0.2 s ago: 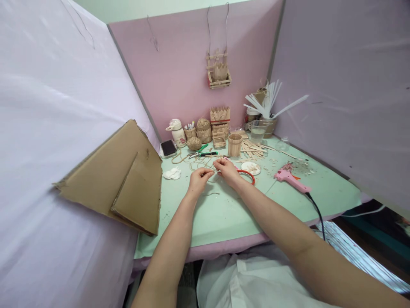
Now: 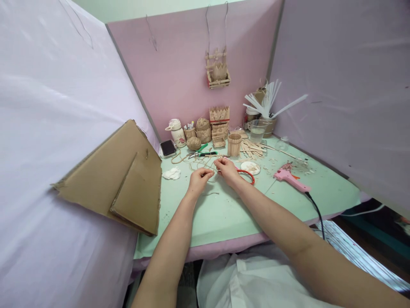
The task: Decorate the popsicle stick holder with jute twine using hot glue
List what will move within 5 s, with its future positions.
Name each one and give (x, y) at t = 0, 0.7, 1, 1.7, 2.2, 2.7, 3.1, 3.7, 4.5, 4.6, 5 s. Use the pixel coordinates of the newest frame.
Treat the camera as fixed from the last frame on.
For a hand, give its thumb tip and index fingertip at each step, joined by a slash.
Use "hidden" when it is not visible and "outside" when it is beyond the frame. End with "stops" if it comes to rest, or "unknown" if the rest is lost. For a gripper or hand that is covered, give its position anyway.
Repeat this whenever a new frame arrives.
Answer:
left hand: (214, 173)/(214, 173) (206, 170)/(207, 168) (208, 170)/(209, 169) (208, 173)/(209, 170) (208, 173)/(209, 171) (207, 170)/(208, 171) (206, 169)/(206, 169) (207, 168)/(206, 168) (207, 168)/(206, 169) (208, 169)/(207, 169) (211, 172)/(210, 174)
right hand: (214, 161)/(216, 164) (208, 168)/(204, 170) (210, 165)/(209, 168) (210, 167)/(209, 170) (208, 167)/(209, 170) (208, 167)/(208, 169) (208, 167)/(208, 171) (209, 167)/(209, 169) (207, 168)/(208, 170) (207, 167)/(208, 169) (212, 164)/(213, 167)

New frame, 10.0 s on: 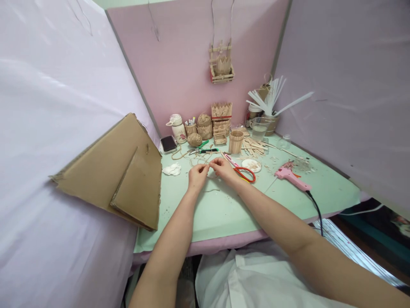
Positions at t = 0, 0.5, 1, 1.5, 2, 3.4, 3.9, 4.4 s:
left hand: (209, 166)/(210, 168) (208, 166)/(208, 166) (207, 167)/(207, 166) (209, 164)/(208, 165) (209, 165)/(208, 165) (218, 171)/(216, 171) (211, 165)/(210, 166) (212, 166)/(211, 165)
right hand: (209, 163)/(211, 165) (209, 164)/(210, 166) (209, 165)/(209, 167) (210, 163)/(211, 165) (211, 164)/(210, 166) (217, 156)/(218, 160) (212, 158)/(213, 163) (210, 162)/(211, 164)

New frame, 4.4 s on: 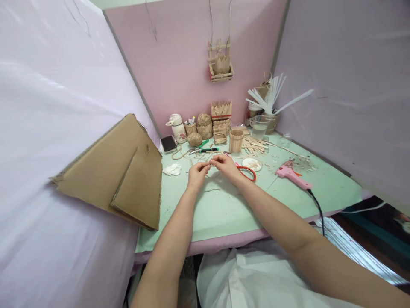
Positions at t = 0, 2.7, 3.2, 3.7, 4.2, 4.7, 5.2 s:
right hand: (210, 162)/(211, 164) (210, 167)/(209, 170) (213, 159)/(214, 162) (217, 155)/(218, 158) (214, 158)/(217, 165) (213, 160)/(212, 163) (213, 161)/(212, 163)

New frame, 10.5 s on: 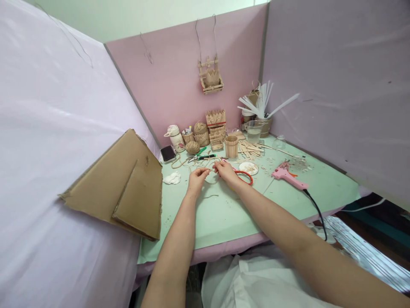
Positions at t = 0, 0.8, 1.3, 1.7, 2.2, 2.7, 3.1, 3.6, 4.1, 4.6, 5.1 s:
right hand: (214, 161)/(213, 168) (209, 168)/(208, 170) stops

